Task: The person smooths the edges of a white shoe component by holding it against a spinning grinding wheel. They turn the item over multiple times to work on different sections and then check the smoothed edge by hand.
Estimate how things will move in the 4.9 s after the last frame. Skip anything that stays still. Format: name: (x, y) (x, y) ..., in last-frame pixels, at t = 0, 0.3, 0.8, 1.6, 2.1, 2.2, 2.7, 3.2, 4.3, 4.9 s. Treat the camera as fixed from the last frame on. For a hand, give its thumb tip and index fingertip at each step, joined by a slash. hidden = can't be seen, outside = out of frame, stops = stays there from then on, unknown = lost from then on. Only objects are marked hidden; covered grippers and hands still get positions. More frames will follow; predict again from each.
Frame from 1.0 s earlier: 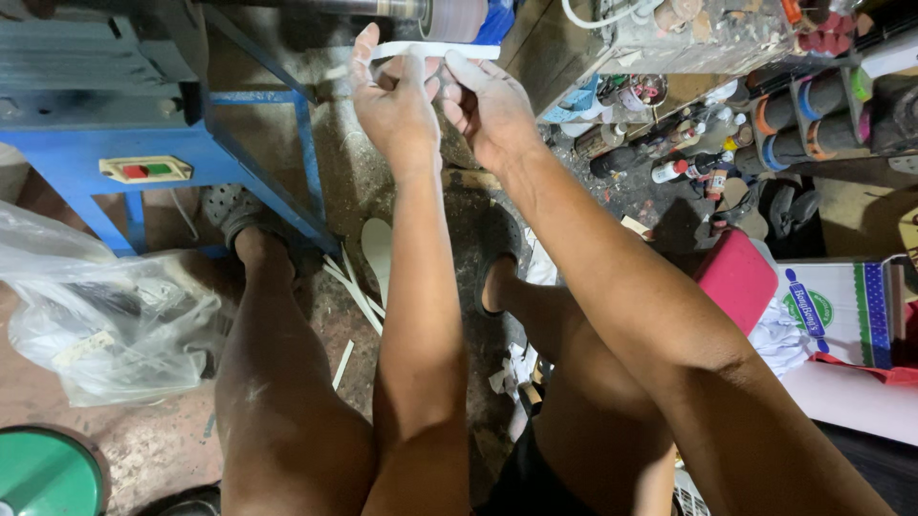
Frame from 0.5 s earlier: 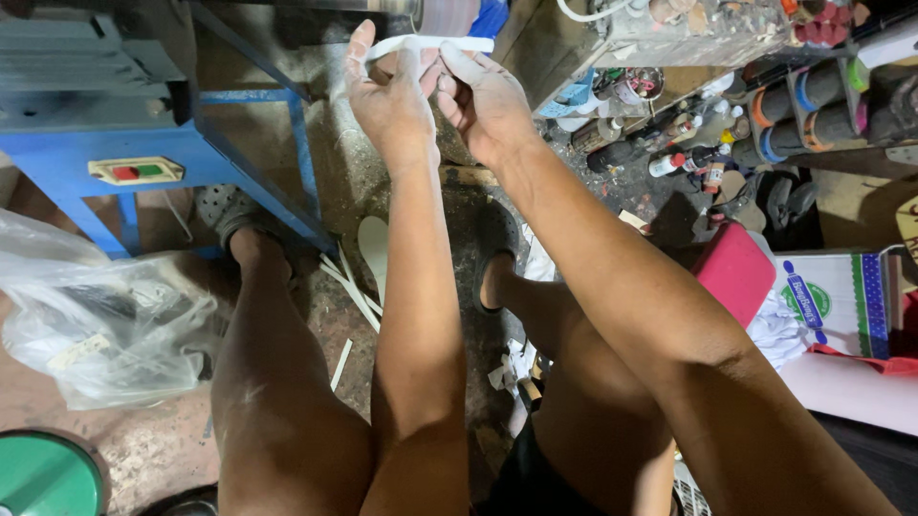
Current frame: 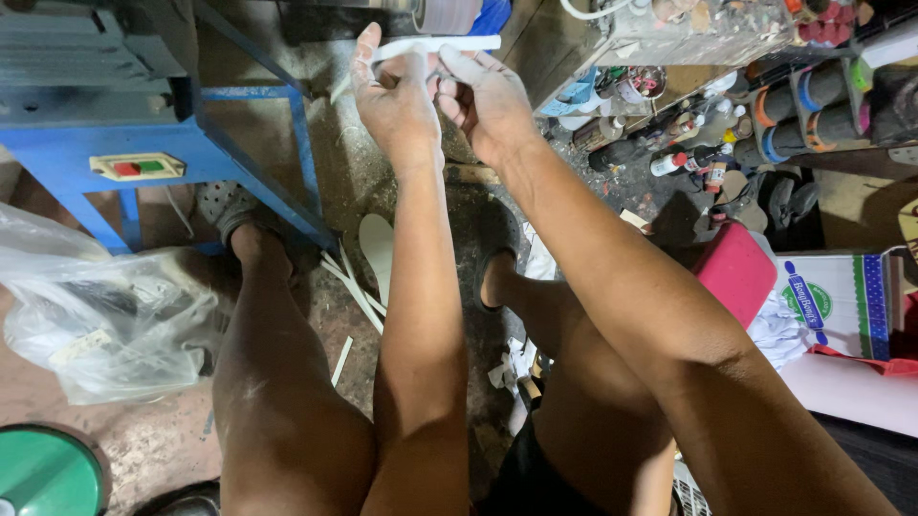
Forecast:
white shoe sole: (423, 43) (417, 39) (423, 44) (430, 44) (444, 40) (446, 41) (426, 38) (435, 42) stops
left hand: (416, 54)/(373, 29) (412, 46)/(371, 25) (421, 50)/(375, 28) (428, 49)/(369, 20) (425, 47)/(365, 21) (430, 49)/(365, 21) (416, 47)/(356, 30) (428, 53)/(359, 36) (416, 44)/(352, 29) (418, 46)/(384, 41)
right hand: (450, 52)/(446, 58) (453, 49)/(454, 55) (455, 52)/(450, 59) (460, 49)/(455, 56) (469, 47)/(467, 51) (470, 48)/(468, 54) (460, 46)/(458, 53) stops

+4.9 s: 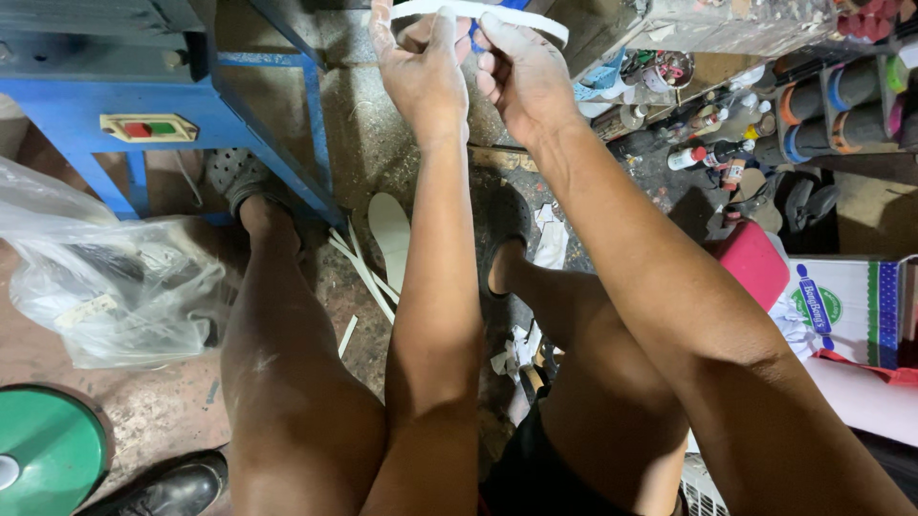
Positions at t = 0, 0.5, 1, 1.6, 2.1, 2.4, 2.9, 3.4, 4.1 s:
white shoe sole: (468, 9) (478, 12) (476, 9) (485, 10) (486, 15) (495, 14) (493, 15) (519, 19) (523, 24)
left hand: (446, 14)/(409, 7) (460, 18)/outside (453, 13)/outside (448, 13)/outside (465, 19)/outside (450, 11)/outside (461, 19)/outside (456, 9)/outside (465, 8)/(438, 5)
right hand: (493, 18)/(487, 25) (503, 22)/(498, 30) (496, 18)/(492, 27) (501, 18)/(495, 26) (505, 20)/(495, 30) (503, 16)/(497, 27) (503, 22)/(498, 30) (509, 20)/(507, 29) (513, 23)/(508, 36)

